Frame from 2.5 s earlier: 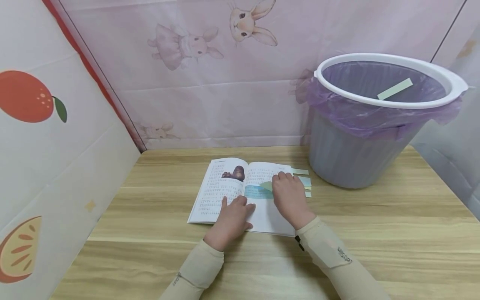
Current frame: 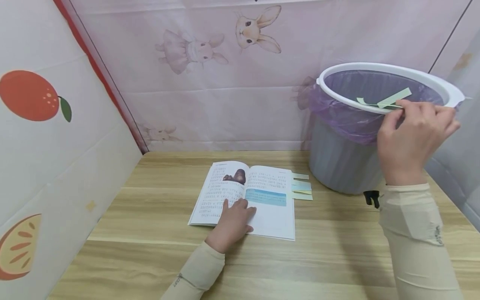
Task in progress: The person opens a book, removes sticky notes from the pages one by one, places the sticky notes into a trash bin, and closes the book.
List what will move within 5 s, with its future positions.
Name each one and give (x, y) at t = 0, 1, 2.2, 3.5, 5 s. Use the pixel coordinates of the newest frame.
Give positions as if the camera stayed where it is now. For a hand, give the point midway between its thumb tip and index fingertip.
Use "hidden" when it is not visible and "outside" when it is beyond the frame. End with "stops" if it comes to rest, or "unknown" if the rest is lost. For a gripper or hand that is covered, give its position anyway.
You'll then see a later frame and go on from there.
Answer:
right hand: (396, 105) (304, 179) (293, 193) (293, 185) (294, 176)

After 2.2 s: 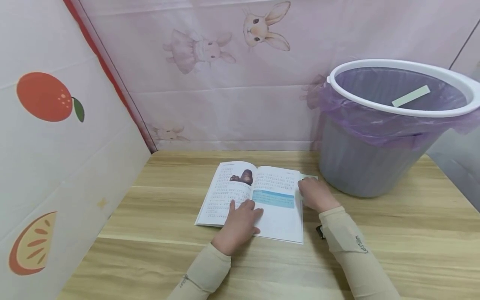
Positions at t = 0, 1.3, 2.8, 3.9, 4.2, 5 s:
left hand: (257, 222) (258, 221) (258, 222) (280, 232) (286, 233) (261, 219)
right hand: (301, 195) (301, 187) (303, 178) (283, 191) (280, 185) (279, 209)

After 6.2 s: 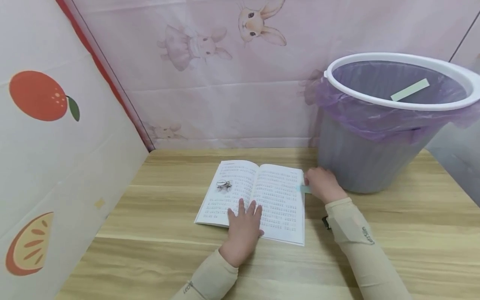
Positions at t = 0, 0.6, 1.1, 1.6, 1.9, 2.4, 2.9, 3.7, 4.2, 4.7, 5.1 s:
light blue sticky strip: (304, 189) (304, 189) (306, 189) (306, 186) (305, 185) (303, 182) (302, 182) (386, 74) hidden hidden hidden
right hand: (306, 184) (306, 185) (308, 187) (304, 185) (299, 185) (300, 180) (301, 179) (389, 80) (405, 84) unknown

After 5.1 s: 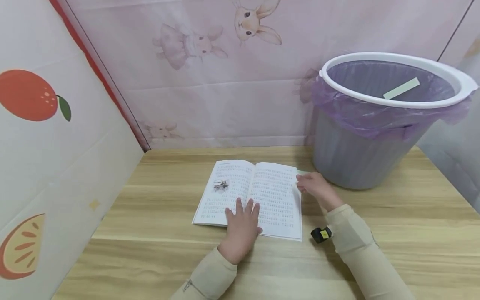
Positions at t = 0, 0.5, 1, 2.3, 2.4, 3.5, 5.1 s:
yellow sticky strip: (308, 187) (308, 187) (308, 187) (308, 187) (298, 184) hidden hidden
left hand: (256, 217) (263, 223) (282, 232) (261, 219) stops
right hand: (293, 182) (287, 182) (283, 173) (302, 183) (300, 183) (297, 177) (353, 101)

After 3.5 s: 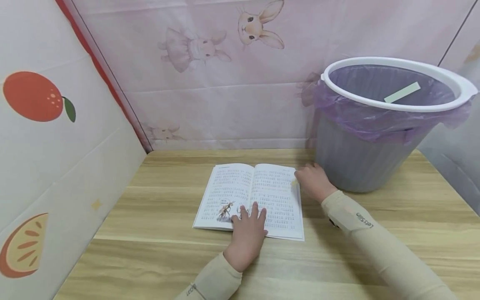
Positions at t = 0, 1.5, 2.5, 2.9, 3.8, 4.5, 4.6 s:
right hand: (298, 179) (354, 104) (292, 173) (290, 177) (282, 183) (271, 201) (270, 197)

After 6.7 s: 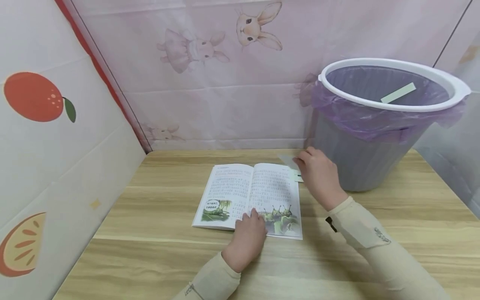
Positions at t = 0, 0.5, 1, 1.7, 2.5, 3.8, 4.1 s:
pale gray-green square sticky note: (289, 162) (385, 72) hidden hidden hidden hidden hidden
pale green sticky strip: (299, 178) (299, 178) (299, 178) hidden hidden hidden (398, 67)
right hand: (293, 158) (396, 81) (361, 101) (296, 178) (293, 177) (295, 156) (400, 76)

